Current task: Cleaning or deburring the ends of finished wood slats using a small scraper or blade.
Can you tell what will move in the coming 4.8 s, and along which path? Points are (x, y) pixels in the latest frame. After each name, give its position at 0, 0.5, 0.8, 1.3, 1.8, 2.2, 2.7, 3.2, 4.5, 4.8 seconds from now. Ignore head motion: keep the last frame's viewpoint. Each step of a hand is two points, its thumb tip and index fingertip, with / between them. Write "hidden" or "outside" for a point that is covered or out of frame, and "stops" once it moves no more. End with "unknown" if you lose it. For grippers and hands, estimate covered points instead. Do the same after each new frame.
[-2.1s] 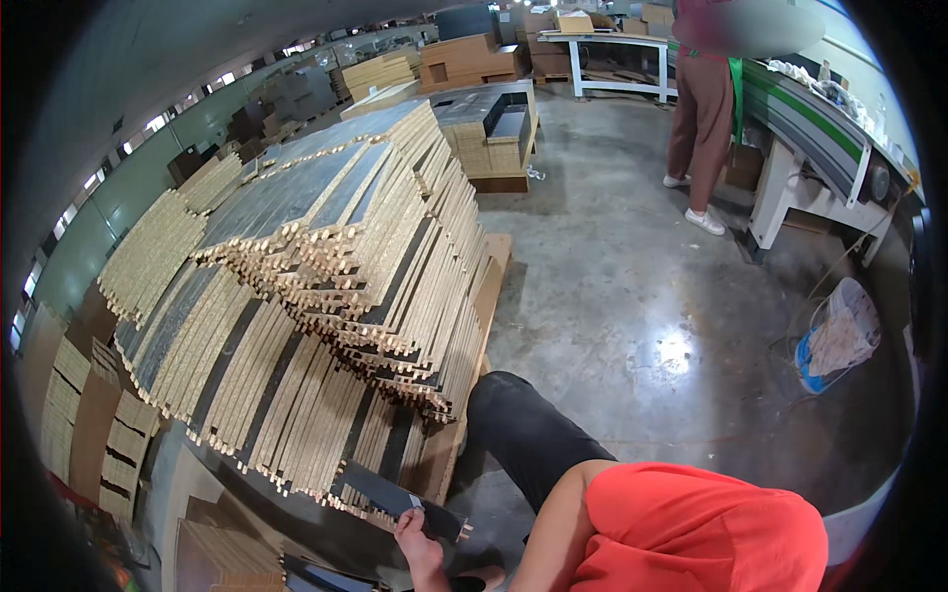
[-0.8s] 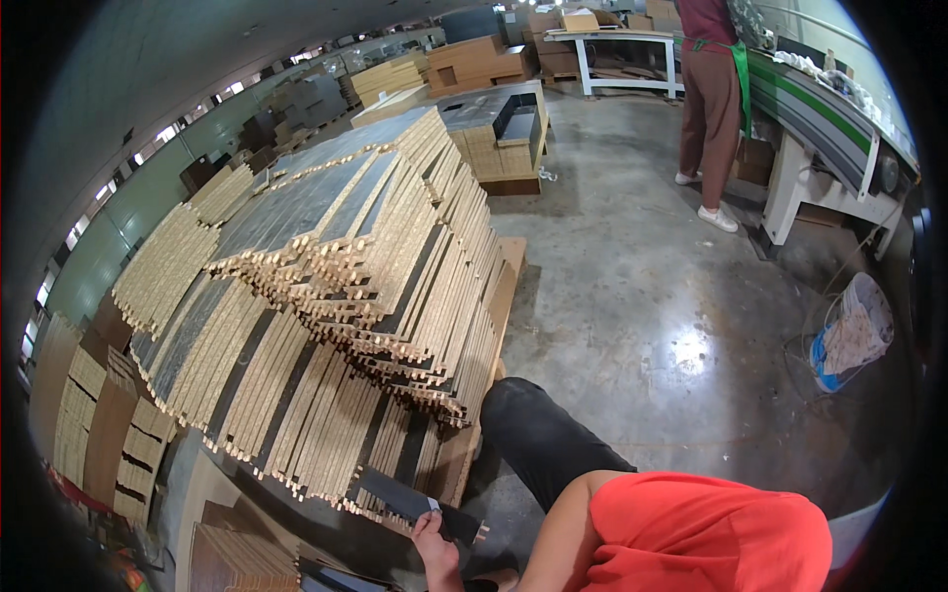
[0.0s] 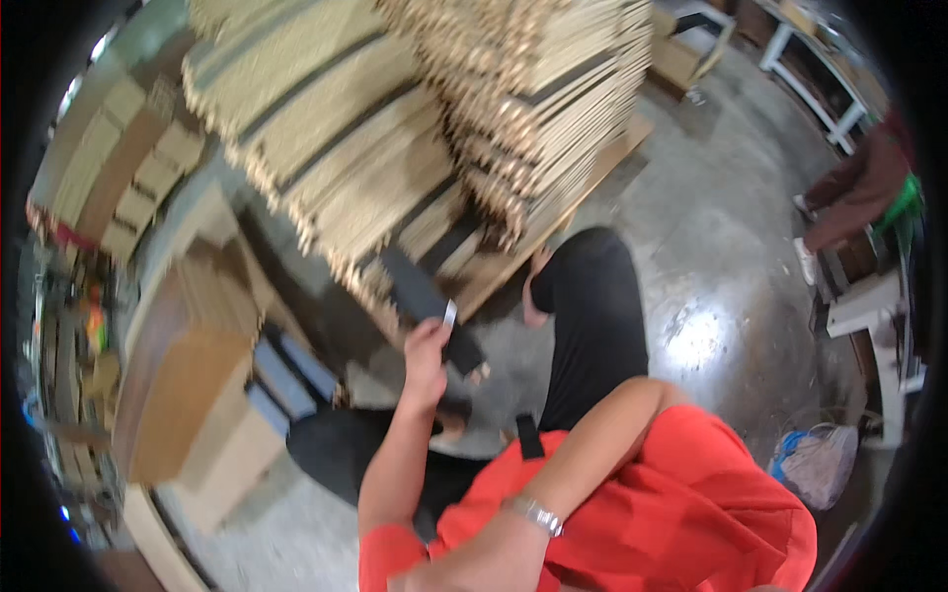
black wood slat with dowels: (431, 309) (425, 301) (428, 296) (432, 306) (428, 299) (447, 304) (445, 308) (448, 308) (438, 289) (423, 279)
small metal scraper blade: (449, 315) (454, 319) (450, 319) hidden hidden hidden hidden hidden (415, 334) (431, 353)
left hand: (448, 329)/(454, 327) (454, 330)/(456, 332) (445, 326)/(446, 331) (377, 277)/(379, 264) (370, 280)/(369, 267) (403, 271)/(404, 268) (390, 269)/(391, 269) (446, 304)/(448, 304) (417, 345)/(423, 338) (432, 360)/(436, 347)
right hand: outside (470, 366)/(473, 320) (475, 355)/(476, 306) (479, 358)/(471, 316) (477, 353)/(471, 328) (485, 309)/(461, 332) (485, 310)/(465, 334) (492, 304)/(467, 331) (466, 297)/(446, 314) (438, 290)/(423, 297)

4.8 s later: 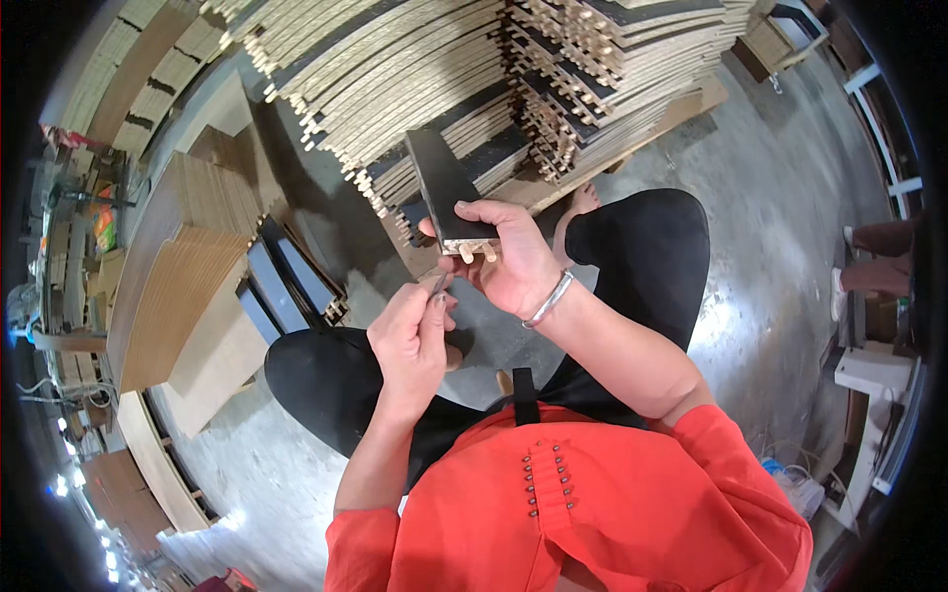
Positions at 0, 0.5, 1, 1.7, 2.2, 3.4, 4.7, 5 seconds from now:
black wood slat with dowels: (446, 189) (473, 203) (496, 203) (500, 202) (503, 200) (236, 307) (256, 318) (256, 318)
small metal scraper blade: (438, 286) (431, 265) (421, 254) (460, 262) (457, 268) hidden (276, 296) (283, 283)
left hand: (437, 295)/(447, 278) (422, 275)/(425, 264) (421, 270)/(427, 268) (447, 271)/(449, 273) (448, 271)/(447, 273) (245, 337)/(243, 337) (282, 286)/(288, 286) (291, 281)/(296, 285)
right hand: (463, 206)/(442, 212) (472, 216)/(449, 214) (495, 216)/(480, 215) (496, 216)/(480, 214) (497, 211)/(484, 208) (423, 296)/(417, 296) outside (697, 91)/(699, 46)

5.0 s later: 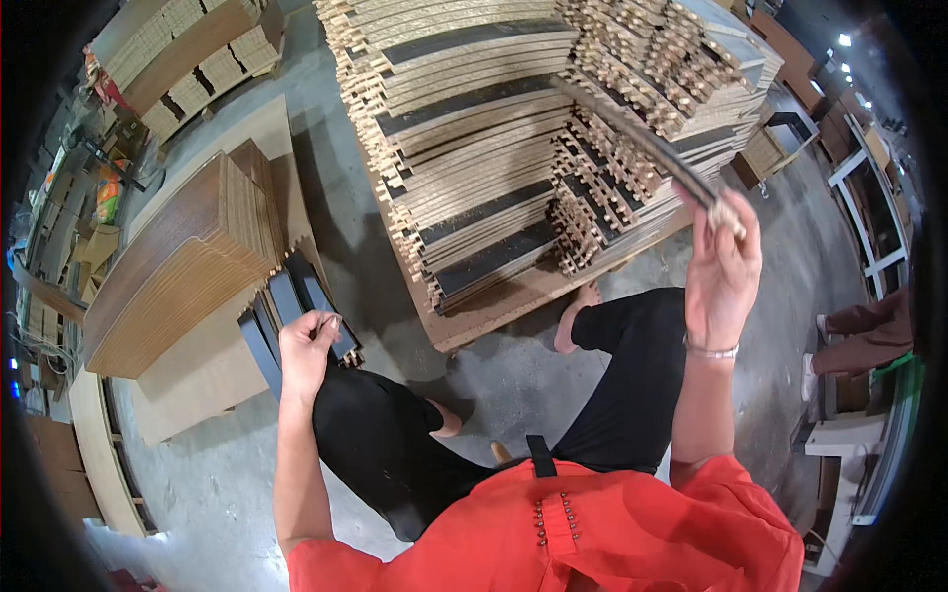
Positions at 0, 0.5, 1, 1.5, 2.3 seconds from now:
small metal scraper blade: (324, 321) (391, 292) hidden hidden (529, 282)
black wood slat with dowels: (646, 144) (515, 271) (516, 282) (521, 292) (521, 291)
left hand: (333, 321)/(337, 327) (391, 301)/(407, 300) (542, 327)/(546, 325) (496, 270)/(498, 272) (517, 287)/(519, 291)
right hand: (721, 226)/(726, 194) (564, 325)/(564, 302) (585, 320)/(564, 303) (588, 311)/(563, 313) (601, 303)/(558, 310)

